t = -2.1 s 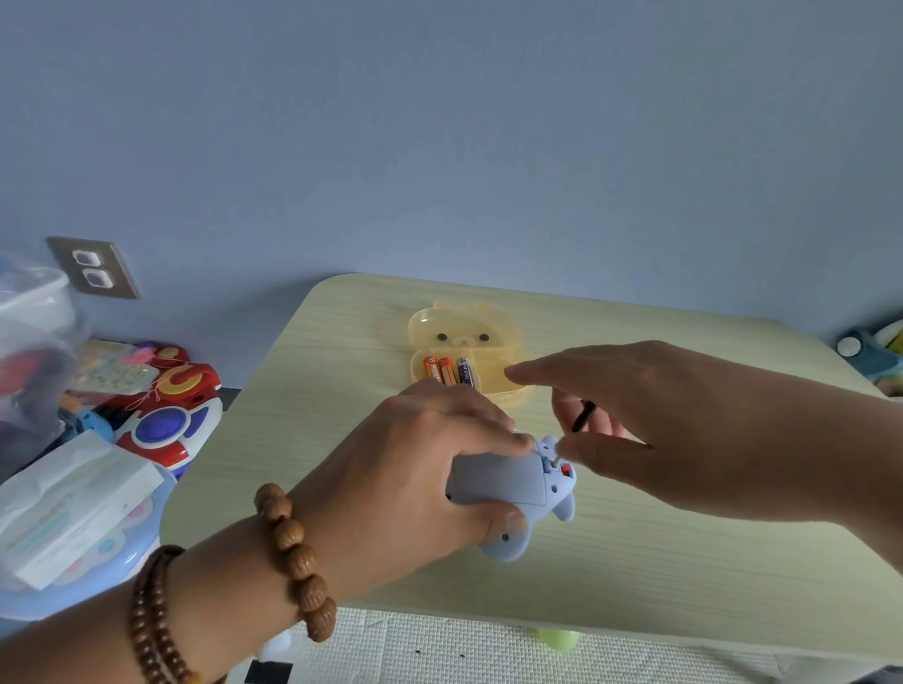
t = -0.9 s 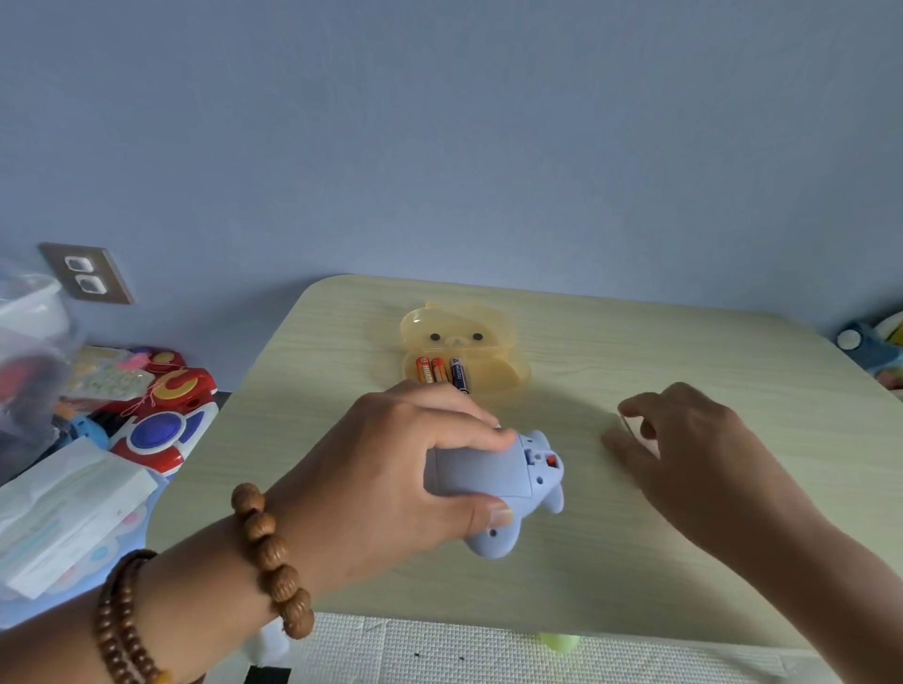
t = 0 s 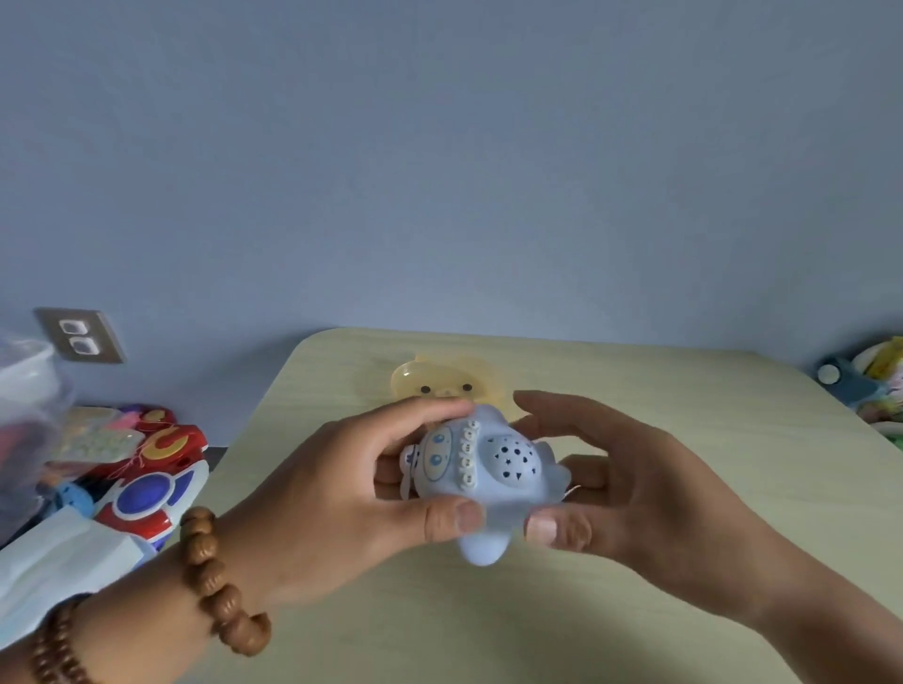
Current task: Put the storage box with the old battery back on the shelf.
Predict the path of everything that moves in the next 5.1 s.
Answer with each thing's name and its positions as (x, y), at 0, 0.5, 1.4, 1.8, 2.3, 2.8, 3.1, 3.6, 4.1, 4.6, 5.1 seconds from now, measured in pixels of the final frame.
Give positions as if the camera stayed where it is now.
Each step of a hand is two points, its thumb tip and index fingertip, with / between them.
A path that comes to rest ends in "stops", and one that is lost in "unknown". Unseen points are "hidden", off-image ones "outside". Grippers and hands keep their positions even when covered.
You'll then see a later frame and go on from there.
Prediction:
light blue plastic toy: (484, 475) (422, 288) (391, 334) stops
translucent yellow bear-face storage box: (444, 386) (444, 386) (444, 386) (439, 401) (394, 490) (402, 553) (389, 555) (392, 559) (413, 412) (360, 410) (322, 325)
small black-handled screwdriver: (619, 492) (619, 492) (619, 492) (619, 492) (619, 492) (619, 492) (619, 492) (619, 492) (624, 495) (629, 499) (634, 502)
left hand: (479, 523)/(480, 404) (415, 293)/(405, 266) (390, 338)/(370, 310) (416, 474)/(410, 442) (375, 560)/(372, 546) (364, 569)/(380, 470) (416, 621)/(419, 494) (410, 654)/(418, 505) (438, 573)/(453, 395) (401, 504)/(414, 422) (366, 483)/(402, 394)
right hand: (517, 524)/(509, 426) (436, 312)/(438, 276) (407, 337)/(414, 307) (473, 350)/(477, 367) (489, 436)/(486, 426) (506, 568)/(479, 553) (487, 619)/(472, 528) (457, 644)/(446, 508) (469, 507)/(473, 415) (430, 518)/(448, 390) (658, 542)/(654, 535)

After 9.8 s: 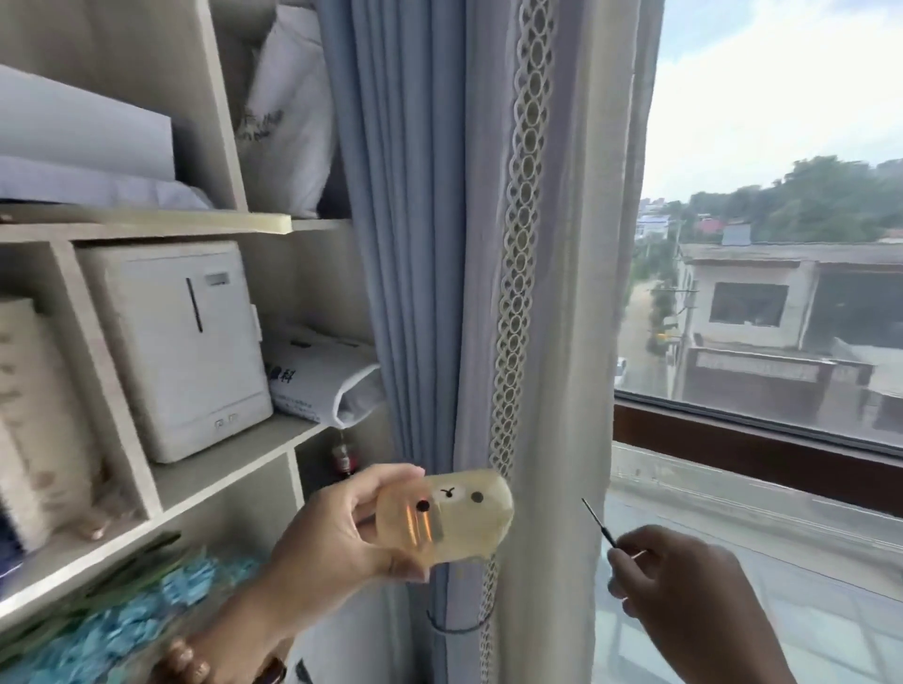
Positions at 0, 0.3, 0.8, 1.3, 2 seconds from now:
translucent yellow bear-face storage box: (444, 518) (305, 464) (238, 448) (242, 442) (232, 446)
small black-handled screwdriver: (607, 533) (441, 470) (312, 427) (282, 428) (282, 429)
left hand: (427, 589)/(419, 481) (317, 510)/(292, 443) (244, 480)/(213, 426) (244, 461)/(205, 422) (214, 460)/(182, 434)
right hand: (610, 570)/(609, 585) (443, 481)/(441, 486) (320, 430)/(322, 443) (289, 430)/(289, 438) (285, 447)/(294, 445)

